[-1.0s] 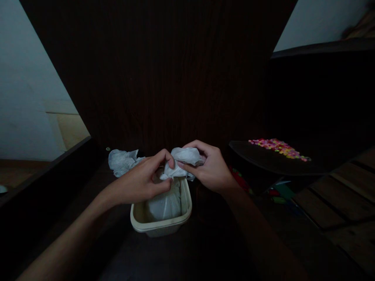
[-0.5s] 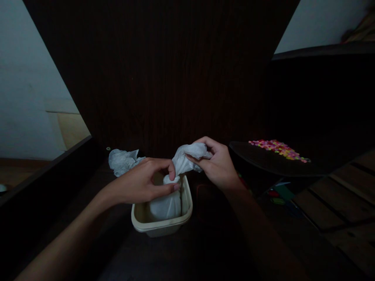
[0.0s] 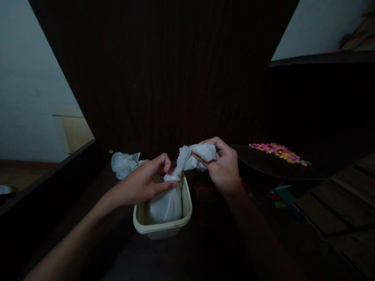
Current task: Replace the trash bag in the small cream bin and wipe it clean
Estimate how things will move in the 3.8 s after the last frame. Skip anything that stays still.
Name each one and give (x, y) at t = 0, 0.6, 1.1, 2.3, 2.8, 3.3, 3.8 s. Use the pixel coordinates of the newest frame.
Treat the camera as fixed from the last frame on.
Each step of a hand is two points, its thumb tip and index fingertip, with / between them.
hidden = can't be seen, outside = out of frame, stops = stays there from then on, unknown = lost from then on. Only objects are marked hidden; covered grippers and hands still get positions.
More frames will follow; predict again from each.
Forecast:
knotted white trash bag: (168, 196) hidden hidden (200, 169) (197, 169) (193, 171) (196, 170)
small cream bin: (162, 212) (162, 212) (162, 212) (162, 212) (162, 212) (164, 204) (166, 220)
left hand: (177, 182)/(165, 175) (182, 178)/(184, 174) (170, 179)/(162, 140) (131, 206)/(146, 170) (132, 240)/(140, 176) (157, 241)/(154, 185) (153, 262)/(156, 192)
right hand: (189, 155)/(199, 150) (178, 145)/(191, 142) (183, 95)/(200, 92) (207, 149)/(208, 143) (197, 173)/(202, 158) (198, 168)/(203, 152) (179, 170)/(177, 164)

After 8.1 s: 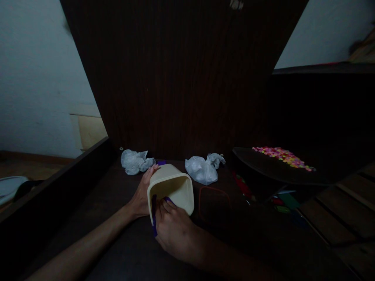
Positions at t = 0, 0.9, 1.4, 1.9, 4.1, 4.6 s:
small cream bin: (170, 192) (169, 193) (167, 198) hidden hidden (171, 201)
purple cleaning cloth: (156, 212) hidden hidden (167, 223) (168, 210) (178, 201)
right hand: (153, 229)/(153, 204) (133, 251)/(141, 197) (131, 266)/(139, 205) outside/(161, 221) (145, 252)/(160, 212) (159, 256)/(161, 209)

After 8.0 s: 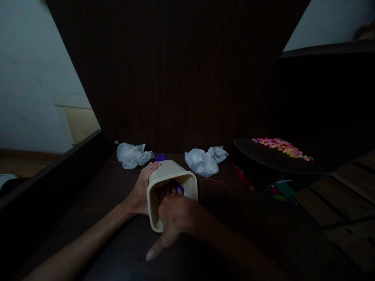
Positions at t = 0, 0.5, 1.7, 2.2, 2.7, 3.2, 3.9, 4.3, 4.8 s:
purple cleaning cloth: (176, 189) (169, 192) (173, 188) (166, 202) (173, 196) (173, 189) (169, 193) (175, 201) (175, 189)
left hand: (164, 209)/(158, 169) (163, 202)/(156, 168) (164, 202)/(157, 168) (163, 203)/(156, 165) (163, 207)/(157, 166) (164, 200)/(156, 166) (164, 201)/(156, 165) (165, 202)/(156, 165) (167, 207)/(158, 166)
right hand: (148, 267)/(166, 219) (145, 241)/(151, 208) (149, 262)/(160, 219) (162, 222)/(153, 209) (167, 256)/(163, 202) (153, 264)/(159, 209) (151, 272)/(150, 201) (163, 234)/(163, 209) (166, 257)/(158, 195)

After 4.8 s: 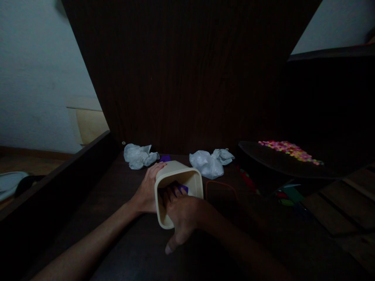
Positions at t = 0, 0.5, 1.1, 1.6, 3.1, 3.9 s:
small cream bin: (178, 192) (180, 195) (178, 191) (177, 185) (171, 186) (173, 187)
purple cleaning cloth: (180, 190) (181, 195) (182, 201) (178, 197) (178, 197) hidden
left hand: (173, 207)/(165, 167) (173, 207)/(167, 171) (171, 205)/(164, 165) (168, 202)/(159, 162) (165, 194)/(158, 168) (168, 197)/(160, 169)
right hand: (173, 257)/(164, 195) (160, 260)/(169, 221) (184, 220)/(176, 206) (179, 212)/(172, 201) (156, 243)/(175, 200) (138, 237)/(151, 202)

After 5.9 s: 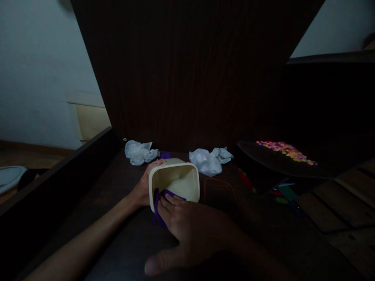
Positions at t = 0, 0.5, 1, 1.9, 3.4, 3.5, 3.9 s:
purple cleaning cloth: (163, 201) (177, 193) (172, 195) (162, 200) hidden hidden (171, 210)
left hand: (166, 192)/(162, 166) (169, 198)/(164, 166) (171, 196)/(164, 167) (166, 197)/(161, 165) (171, 196)/(167, 170) (169, 193)/(167, 170) (168, 200)/(165, 168)
right hand: (153, 251)/(154, 203) (174, 207)/(172, 203) (164, 194)/(164, 195) (166, 218)/(161, 212) unknown

